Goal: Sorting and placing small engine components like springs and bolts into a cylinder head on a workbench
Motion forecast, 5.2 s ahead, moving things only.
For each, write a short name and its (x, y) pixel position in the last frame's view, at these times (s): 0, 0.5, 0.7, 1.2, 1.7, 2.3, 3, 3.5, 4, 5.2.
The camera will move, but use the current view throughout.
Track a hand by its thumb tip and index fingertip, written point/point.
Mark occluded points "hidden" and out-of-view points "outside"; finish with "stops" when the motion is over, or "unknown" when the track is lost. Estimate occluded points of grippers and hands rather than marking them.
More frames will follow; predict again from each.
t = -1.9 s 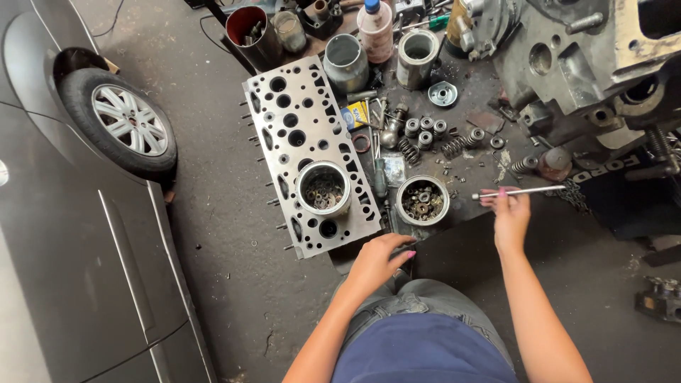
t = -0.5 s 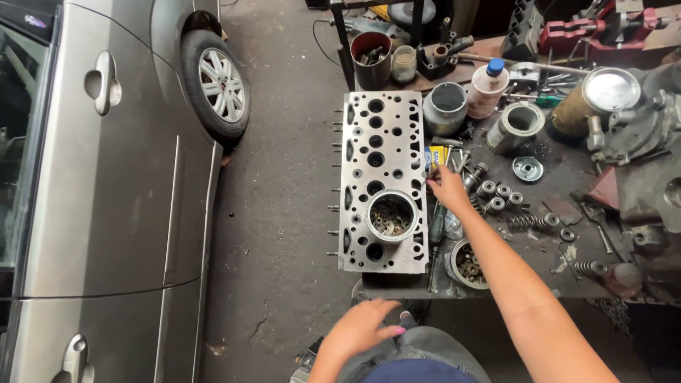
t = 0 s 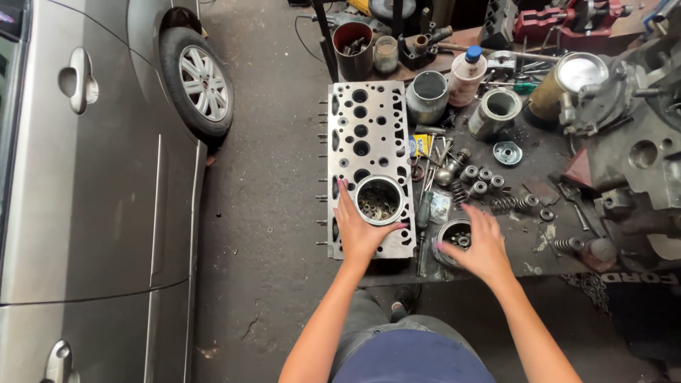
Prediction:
silver tin can of washers: (379, 200) (373, 207) (350, 230) (233, 271) (130, 262) (131, 49) outside outside (203, 3) (336, 169)
blue-and-white labelled tin can of nuts: (456, 243) (458, 245) (463, 259) (330, 270) (196, 222) (180, 48) outside outside (203, 54) (416, 266)
left hand: (406, 229)/(337, 179) (398, 225)/(352, 181) (374, 251)/(323, 213) (247, 287)/(196, 262) (141, 268)/(98, 245) (136, 55)/(109, 22) outside outside (184, 11)/outside (314, 182)/(353, 148)
right hand: (439, 247)/(463, 207) (441, 265)/(461, 217) (444, 275)/(476, 232) (309, 297)/(319, 232) (177, 244)/(181, 188) (157, 59)/(167, 20) outside outside (181, 41)/(210, 37) (391, 239)/(433, 271)

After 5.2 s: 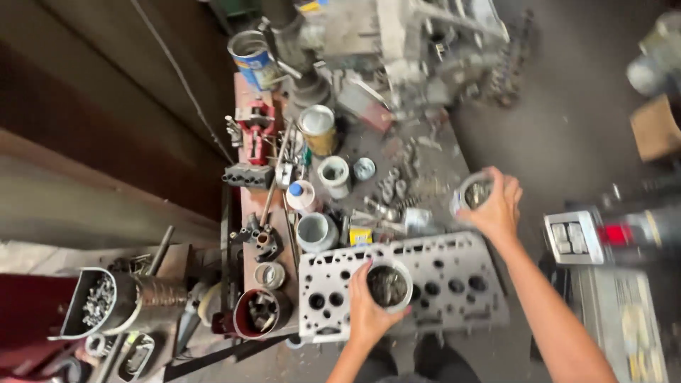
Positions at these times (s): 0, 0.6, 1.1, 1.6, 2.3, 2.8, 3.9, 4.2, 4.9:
half-round metal tray of bolts: (98, 303) (98, 303) (98, 303) (101, 293) (324, 318) (503, 263) (456, 263) stops
left hand: (409, 309)/(368, 263) (327, 282)/(276, 271) (109, 298)/(115, 325) (94, 298)/(99, 290) (335, 349)/(319, 325) (515, 287)/(483, 272) (469, 271)/(454, 284) (504, 274)/(492, 275) (471, 265)/(469, 262)
right hand: (457, 217)/(484, 175) (448, 213)/(470, 170) (459, 227)/(481, 198) (511, 283)/(536, 254) (544, 222)/(541, 202) (539, 227)/(503, 228) (461, 263)/(455, 263) (449, 254)/(444, 254) (476, 253)/(469, 254)

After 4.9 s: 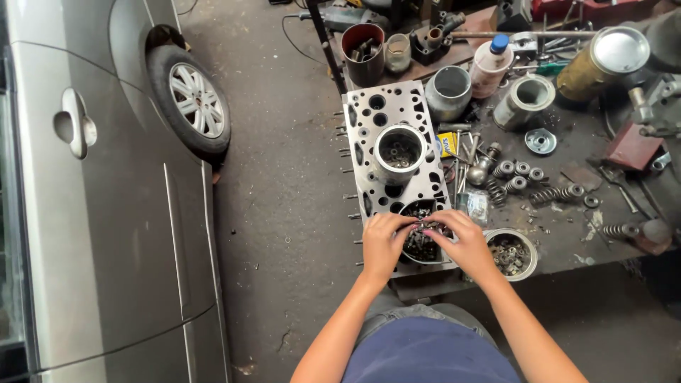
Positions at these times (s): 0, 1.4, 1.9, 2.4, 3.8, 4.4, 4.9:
left hand: (414, 225)/(417, 221) (427, 232)/(421, 230) (389, 207)/(383, 193) (380, 226)/(376, 213) (412, 226)/(417, 213) (408, 233)/(410, 222) (411, 237)/(413, 223)
right hand: (427, 232)/(425, 222) (439, 239)/(438, 239) (435, 172)/(434, 168) (421, 146)/(426, 137) (421, 248)/(421, 238) (424, 231)/(428, 210) (449, 236)/(444, 223)

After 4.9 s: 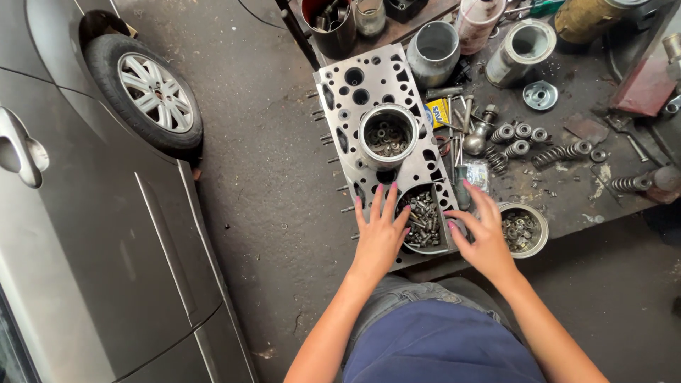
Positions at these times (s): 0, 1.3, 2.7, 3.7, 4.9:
small steel bolt: hidden hidden hidden (404, 213) (424, 210)
left hand: (410, 228)/(410, 213) (403, 222)/(399, 210) (391, 221)/(383, 213) (393, 220)/(388, 214) (412, 213)/(412, 210)
right hand: (451, 223)/(444, 210) (424, 221)/(420, 186) (391, 145)/(390, 125) (416, 227)/(420, 227) (428, 210)/(423, 198)

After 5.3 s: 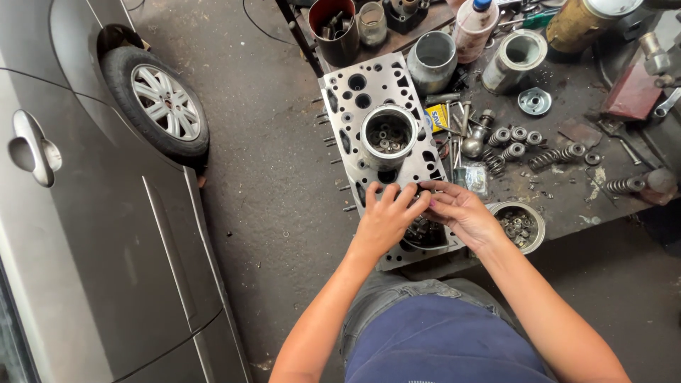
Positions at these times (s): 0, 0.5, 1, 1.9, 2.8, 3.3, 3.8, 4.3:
left hand: (410, 200)/(421, 193) (413, 202)/(420, 194) (413, 204)/(417, 196) (414, 202)/(412, 191) (376, 212)/(377, 207) (373, 208)/(375, 203) (375, 205)/(375, 201) (382, 206)/(379, 196)
right hand: (430, 201)/(426, 185) (431, 202)/(428, 180) (431, 196)/(426, 189) (427, 199)/(419, 201) (418, 236)/(412, 226) (416, 232)/(414, 225) (427, 218)/(427, 218) (478, 189)/(479, 179)

